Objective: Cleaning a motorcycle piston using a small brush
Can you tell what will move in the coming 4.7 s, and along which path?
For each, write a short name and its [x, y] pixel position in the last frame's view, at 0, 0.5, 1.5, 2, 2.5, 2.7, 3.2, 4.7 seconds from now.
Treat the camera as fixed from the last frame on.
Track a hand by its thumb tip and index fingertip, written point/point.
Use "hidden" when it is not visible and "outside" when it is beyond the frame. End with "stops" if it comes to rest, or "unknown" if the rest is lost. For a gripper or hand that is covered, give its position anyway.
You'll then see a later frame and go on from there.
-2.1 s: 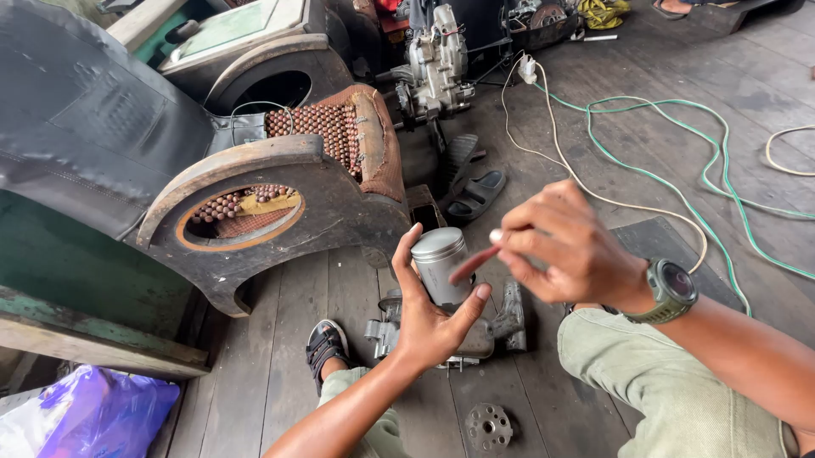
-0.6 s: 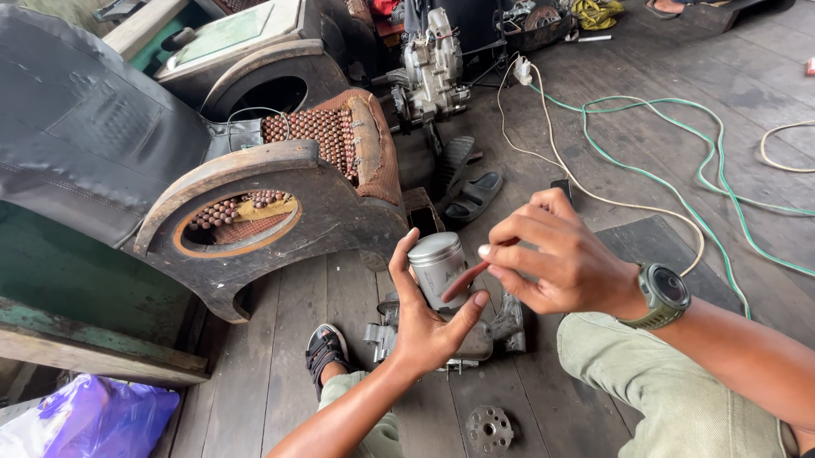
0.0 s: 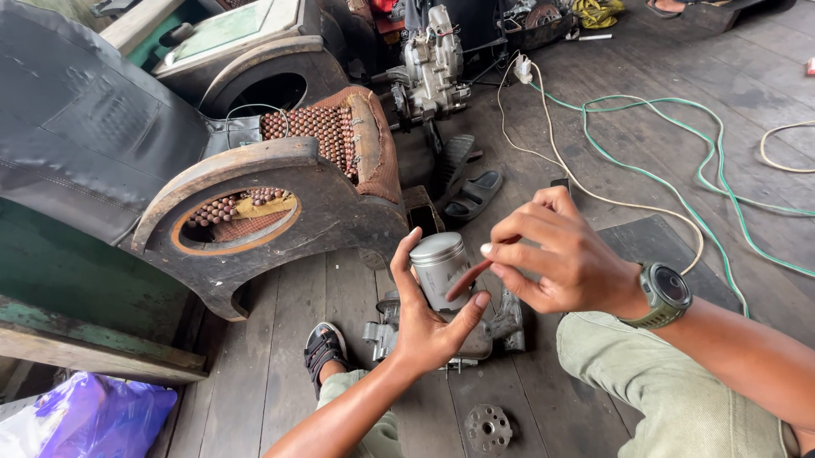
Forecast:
small red-handled brush: [485, 263] [496, 247] [488, 267] [490, 255] [485, 268] [492, 250] [489, 260] [485, 253]
right hand: [494, 258]/[492, 261] [505, 245]/[504, 246] [495, 264]/[494, 262] [501, 253]/[498, 252] [495, 262]/[490, 263] [502, 248]/[496, 248] [496, 258]/[490, 258] [499, 243]/[488, 249]

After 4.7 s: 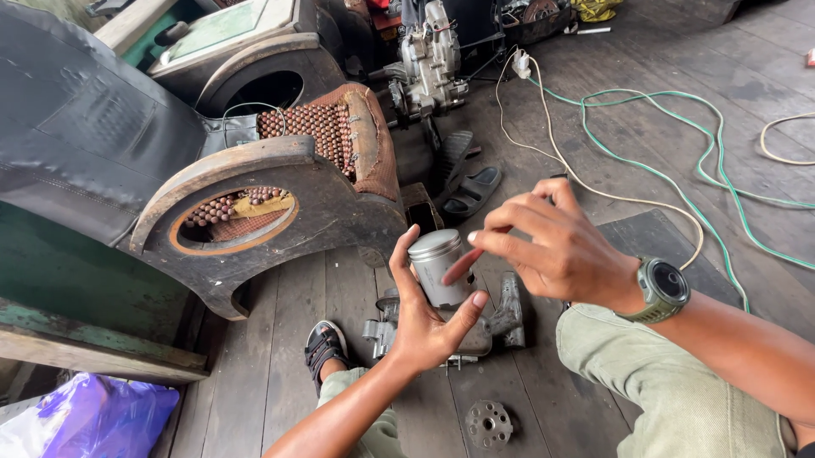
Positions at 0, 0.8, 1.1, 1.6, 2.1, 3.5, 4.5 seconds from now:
silver motorcycle piston: [442, 267] [450, 262] [454, 262] [465, 267] [463, 267] [469, 270] [470, 271]
small red-handled brush: [480, 249] [552, 244] [535, 261] [527, 265] [519, 275] [536, 275] [531, 278]
left hand: [485, 300]/[414, 226] [468, 292]/[421, 223] [470, 291]/[424, 227] [484, 301]/[440, 233] [481, 301]/[441, 234] [490, 308]/[449, 236] [490, 307]/[446, 236]
right hand: [494, 239]/[483, 245] [543, 253]/[548, 233] [530, 271]/[531, 248] [514, 281]/[524, 256] [510, 293]/[504, 276] [511, 292]/[527, 270] [509, 288]/[521, 274]

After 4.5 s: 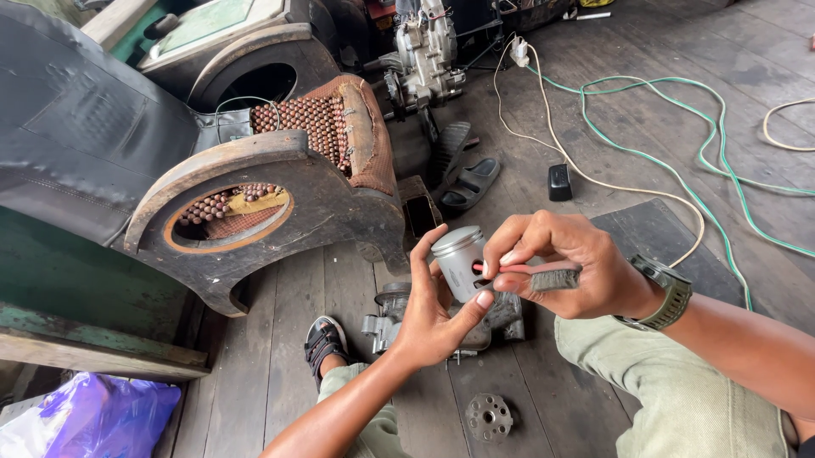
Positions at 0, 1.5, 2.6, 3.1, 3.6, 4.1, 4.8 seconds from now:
silver motorcycle piston: [463, 263] [460, 258] [457, 256] [454, 253] [452, 253] [445, 248] [435, 250]
small red-handled brush: [523, 271] [528, 270] [520, 271] [510, 271] [509, 270] [493, 248] [496, 218]
left hand: [485, 300]/[440, 228] [480, 295]/[434, 220] [478, 292]/[429, 221] [478, 287]/[427, 219] [475, 286]/[425, 218] [454, 270]/[415, 218] [457, 274]/[397, 212]
right hand: [502, 281]/[514, 267] [499, 281]/[508, 271] [493, 275]/[506, 265] [490, 274]/[501, 261] [488, 276]/[495, 270] [494, 247]/[476, 234] [485, 228]/[456, 212]

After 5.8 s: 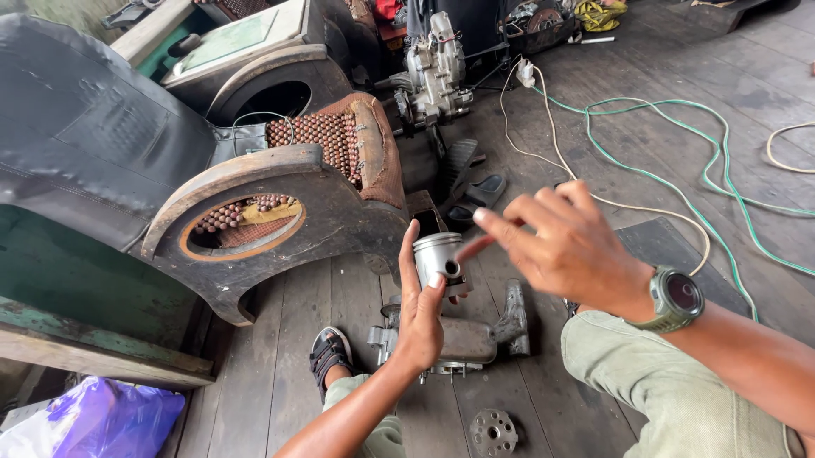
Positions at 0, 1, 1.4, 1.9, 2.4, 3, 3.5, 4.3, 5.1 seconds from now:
silver motorcycle piston: [441, 265] [445, 270] [443, 270] [453, 271] [453, 269] [458, 273] stops
small red-handled brush: [494, 235] [497, 239] [487, 254] [500, 241] [506, 216] [501, 230] [503, 230] [504, 237] [503, 244]
left hand: [440, 280]/[411, 224] [446, 283]/[420, 227] [427, 283]/[416, 226] [454, 292]/[429, 234] [447, 285]/[433, 232] [445, 285]/[432, 234] [480, 316]/[431, 231] [484, 308]/[432, 232] [490, 313]/[437, 235]
right hand: [504, 236]/[478, 209] [499, 248]/[494, 236] [498, 260]/[488, 254] [506, 254]/[493, 251] [510, 230]/[500, 221] [507, 233]/[498, 227] [505, 239]/[495, 232] [515, 248]/[496, 242] [516, 258]/[494, 250]

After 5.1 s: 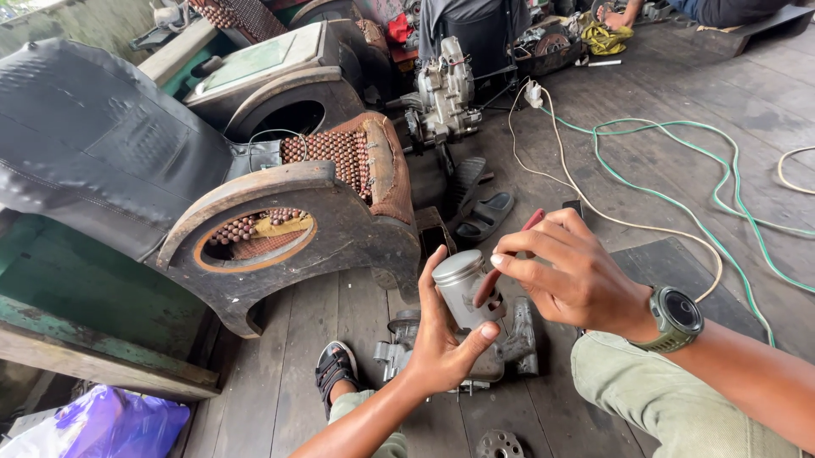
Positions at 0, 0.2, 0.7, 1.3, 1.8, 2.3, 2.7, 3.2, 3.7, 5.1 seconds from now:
left hand: [495, 327]/[443, 249] [497, 329]/[444, 252] [494, 328]/[441, 251] [496, 331]/[436, 253] [494, 332]/[440, 254] [497, 334]/[443, 253] [498, 336]/[446, 254] [500, 339]/[448, 256] [497, 339]/[445, 257] [502, 344]/[447, 261]
right hand: [521, 272]/[499, 264] [518, 261]/[503, 253] [516, 261]/[498, 252] [516, 255]/[500, 246] [516, 268]/[496, 264] [514, 262]/[498, 253] [521, 268]/[499, 260] [519, 256]/[500, 247] [515, 266]/[497, 258] [521, 259]/[499, 251]

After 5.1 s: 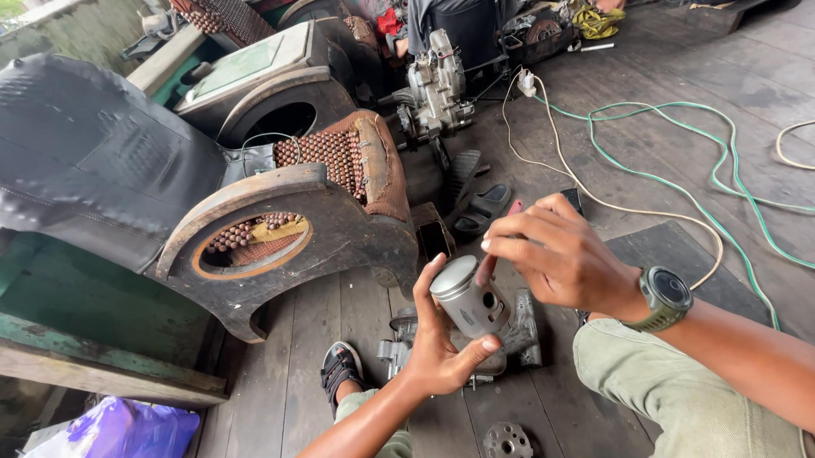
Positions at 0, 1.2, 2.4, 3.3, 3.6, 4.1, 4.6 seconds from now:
left hand: [497, 340]/[439, 258] [493, 338]/[433, 256] [494, 333]/[438, 252] [498, 332]/[437, 255] [496, 331]/[432, 251] [480, 322]/[432, 250] [490, 327]/[437, 247]
right hand: [512, 253]/[489, 246] [510, 261]/[490, 252] [513, 252]/[491, 242] [507, 263]/[484, 260] [505, 267]/[486, 264] [510, 246]/[494, 239] [508, 255]/[485, 249]

